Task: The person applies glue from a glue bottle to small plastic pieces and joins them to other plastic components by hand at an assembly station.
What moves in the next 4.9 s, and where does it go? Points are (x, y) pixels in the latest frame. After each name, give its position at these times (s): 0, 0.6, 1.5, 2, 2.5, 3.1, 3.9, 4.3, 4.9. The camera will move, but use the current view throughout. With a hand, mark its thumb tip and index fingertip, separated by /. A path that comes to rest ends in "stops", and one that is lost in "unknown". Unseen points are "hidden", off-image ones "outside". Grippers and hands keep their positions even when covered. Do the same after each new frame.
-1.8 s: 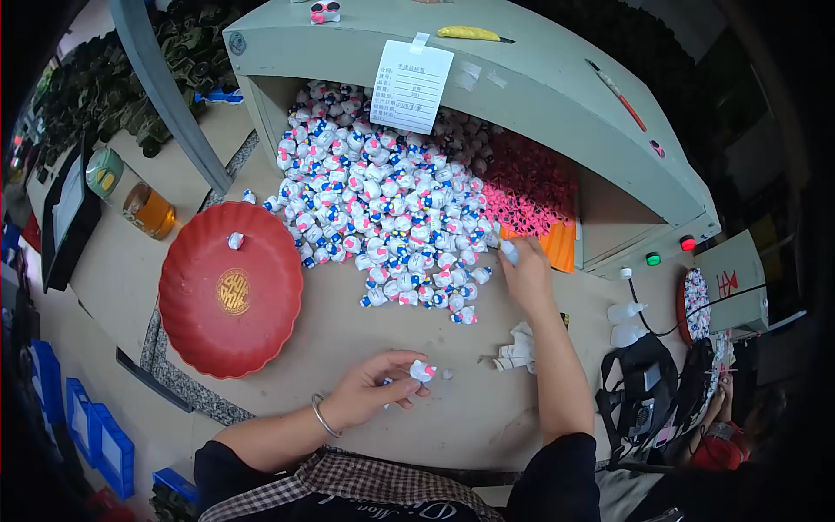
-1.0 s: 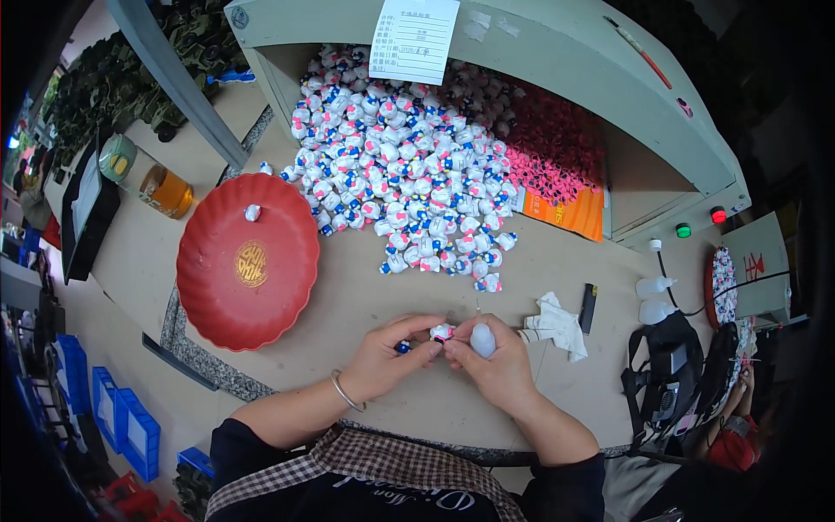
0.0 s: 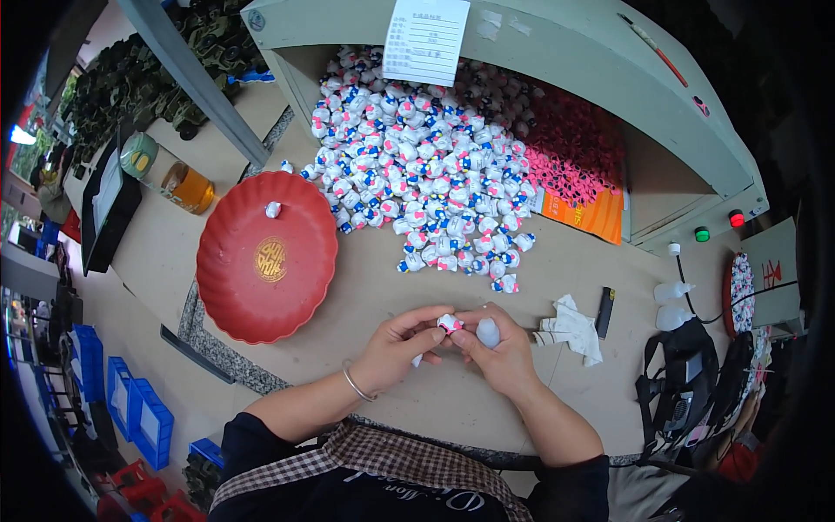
translucent glue bottle: (488, 331) (525, 305) (513, 305) stops
red scalloped dish: (267, 258) (267, 258) (267, 258) (267, 258) (238, 261) (265, 224) stops
white cat figurine: (449, 322) (295, 180) stops
white cat figurine: (417, 358) (379, 290) (440, 299) stops
white cat figurine: (287, 167) (287, 167) hidden hidden hidden hidden (337, 180) (231, 216) (231, 216)
left hand: (438, 333)/(448, 308) (406, 292)/(401, 258) (289, 174)/(290, 145) (347, 232)/(354, 189) (301, 295)/(290, 259) (322, 264)/(321, 228) (327, 199)/(330, 172) (345, 266)/(358, 242) (380, 308)/(382, 275)
right hand: (457, 332)/(459, 322) (508, 306)/(518, 277) (498, 308)/(506, 282) stops

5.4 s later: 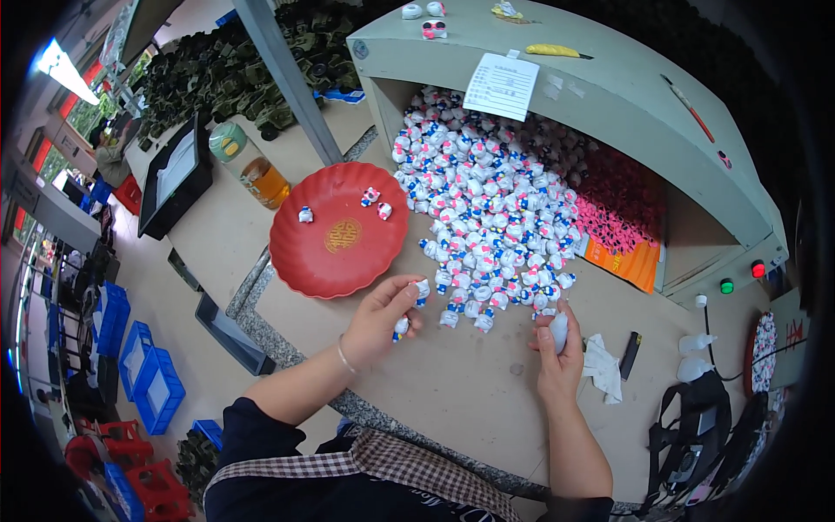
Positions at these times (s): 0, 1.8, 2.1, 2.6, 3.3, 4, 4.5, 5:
translucent glue bottle: (558, 329) (553, 370) (549, 371) (551, 370) (545, 370) (548, 370) (544, 372) (587, 345)
white cat figurine: (421, 291) (491, 332) stops
white cat figurine: (401, 328) (455, 363) stops
left hand: (420, 298)/(426, 287) (482, 338)/(495, 320) (481, 338)/(493, 321) (482, 339)/(493, 322) stops
right hand: (545, 329)/(558, 304) (546, 375)/(560, 359) (542, 374)/(556, 359) (544, 372)/(558, 359) (536, 373)/(551, 359) (542, 371)/(555, 359) (536, 374)/(550, 361) (578, 346)/(588, 334)

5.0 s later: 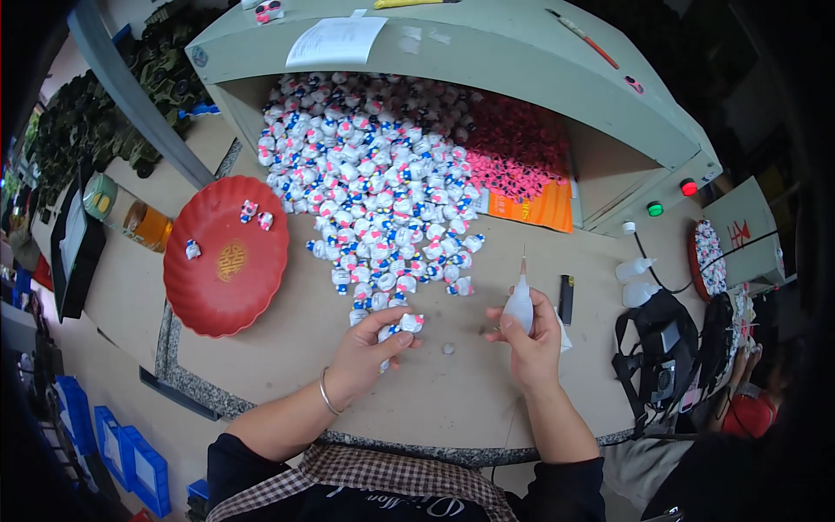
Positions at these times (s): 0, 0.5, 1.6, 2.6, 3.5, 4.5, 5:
translucent glue bottle: (519, 308) (515, 200) (478, 351) (488, 343) (466, 348) (487, 317) (473, 324)
white cat figurine: (411, 324) (412, 327) (430, 353) (424, 336) (425, 340) (317, 286) (320, 271)
white cat figurine: (389, 333) (389, 335) (404, 355) (396, 344) (393, 349) hidden hidden
white cat figurine: (385, 365) (384, 367) (394, 387) (392, 377) (392, 378) (316, 317) (337, 340)
pink miniature sunglasses: hidden hidden (447, 330) (450, 336) (427, 347) hidden hidden
left hand: (407, 336)/(409, 312) (406, 339)/(412, 316) (420, 365)/(433, 337) (415, 349)/(424, 322) (415, 350)/(423, 325) (302, 272)/(323, 257) (320, 296)/(323, 281)
right hand: (509, 311)/(518, 296) (516, 203)/(525, 198) (451, 344)/(451, 326) (454, 349)/(463, 342) (432, 348)/(433, 336) (469, 324)/(476, 294) (457, 330)/(459, 305)

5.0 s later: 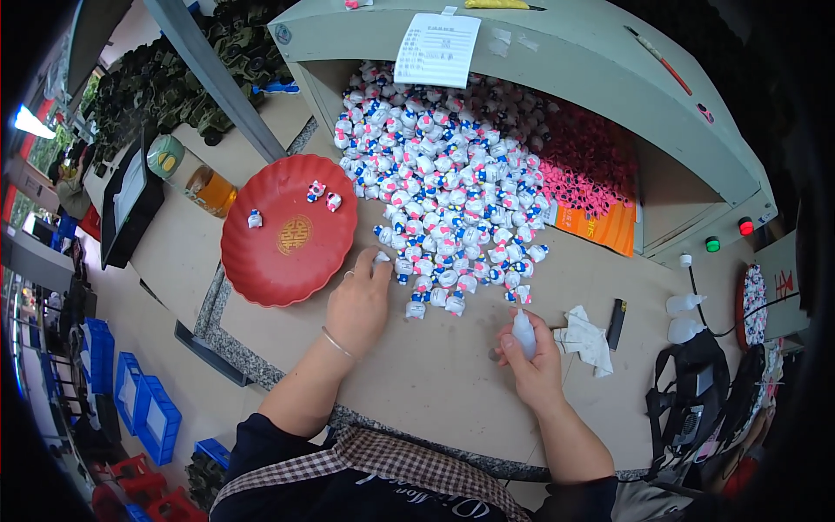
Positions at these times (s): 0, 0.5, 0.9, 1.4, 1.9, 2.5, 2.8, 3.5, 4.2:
translucent glue bottle: (523, 333) (509, 324) (517, 324) (514, 343) (547, 351) (538, 362) stops
white cat figurine: (382, 258) (326, 232) (276, 207) stops
white cat figurine: hidden hidden (450, 338) (473, 347) (471, 331) (467, 326) stops
white cat figurine: (389, 327) (407, 352) (421, 372) (428, 366) (434, 362) stops
left hand: (378, 283)/(383, 269) (286, 236)/(285, 205) (448, 345)/(461, 326) (469, 352)/(479, 336) (457, 336)/(473, 315) stops
right hand: (506, 336)/(512, 312) (497, 330)/(511, 303) (502, 336)/(523, 301) (501, 352)/(517, 321) (553, 352)/(558, 337) (537, 366)/(546, 349) (535, 364)/(548, 347) stops

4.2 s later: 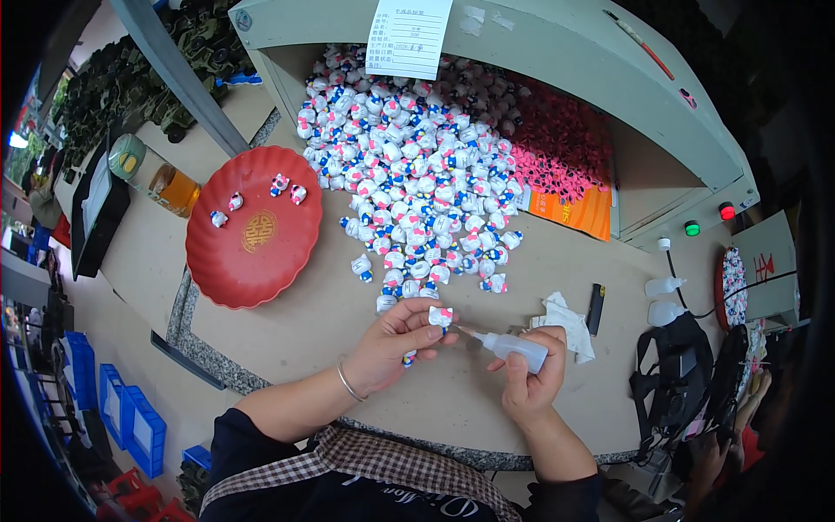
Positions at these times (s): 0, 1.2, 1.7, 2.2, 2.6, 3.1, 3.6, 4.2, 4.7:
translucent glue bottle: (517, 350) (516, 350) (583, 281) (540, 182) (530, 273) (538, 313) (504, 347) (506, 352) (500, 349)
white cat figurine: (441, 317) (439, 317) (451, 324) (457, 327) (461, 336) (478, 346) (483, 334) (483, 348) (466, 331)
white cat figurine: (408, 356) (408, 362) (406, 367) (398, 362) (405, 366) (413, 376) hidden hidden hidden
pink miniature sunglasses: hidden hidden hidden hidden hidden (506, 305) (466, 330) (473, 347) (459, 348)
pink miniature sunglasses: hidden hidden hidden hidden hidden (507, 294) (466, 320) (466, 329) (487, 302)
left hand: (434, 330)/(440, 305) (437, 335)/(442, 307) (437, 342)/(440, 312) (422, 340)/(427, 310) (426, 340)/(432, 308) (437, 358)/(446, 325) (445, 359)/(457, 328) (450, 372)/(467, 342) (445, 350)/(455, 317)
right hand: (509, 354)/(522, 337) (507, 354)/(521, 338) (561, 270)/(565, 262) (550, 193)/(556, 184) (520, 270)/(525, 258) (511, 312)/(510, 309) (474, 338)/(480, 331) (480, 356)/(487, 343) (468, 353)/(475, 350)

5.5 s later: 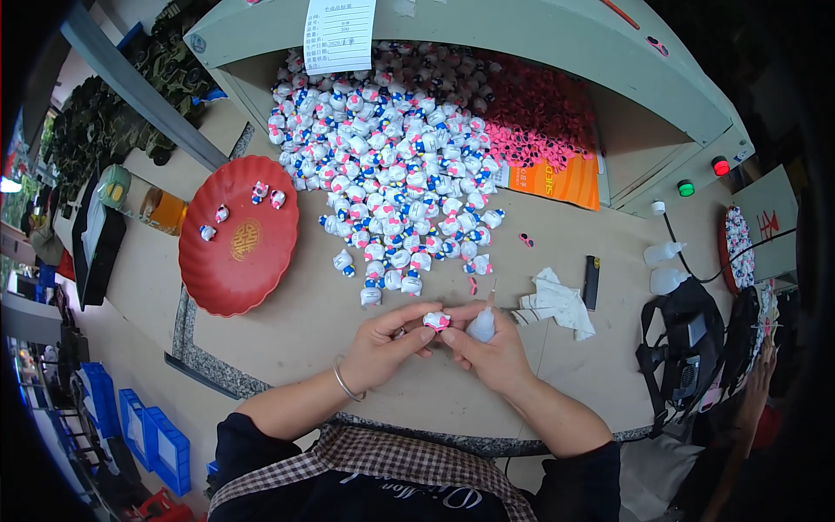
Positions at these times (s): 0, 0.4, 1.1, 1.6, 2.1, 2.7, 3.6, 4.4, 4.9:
translucent glue bottle: (481, 326) (480, 328) (499, 306) (488, 323) (537, 320) (502, 333) stops
white cat figurine: (436, 320) (438, 319) (224, 201) stops
white cat figurine: hidden hidden (340, 306) (423, 318) (411, 332) (428, 311) stops
left hand: (428, 333)/(437, 304) (428, 332)/(439, 304) (309, 266)/(349, 253) (415, 319)/(430, 302) (409, 314)/(429, 314) (426, 324)/(435, 296) stops
right hand: (448, 332)/(449, 315) (446, 331)/(451, 318) (479, 313)/(489, 282) (472, 333)/(477, 295) (523, 330)/(526, 291) (491, 343)/(505, 320) (500, 333)/(510, 315) stops

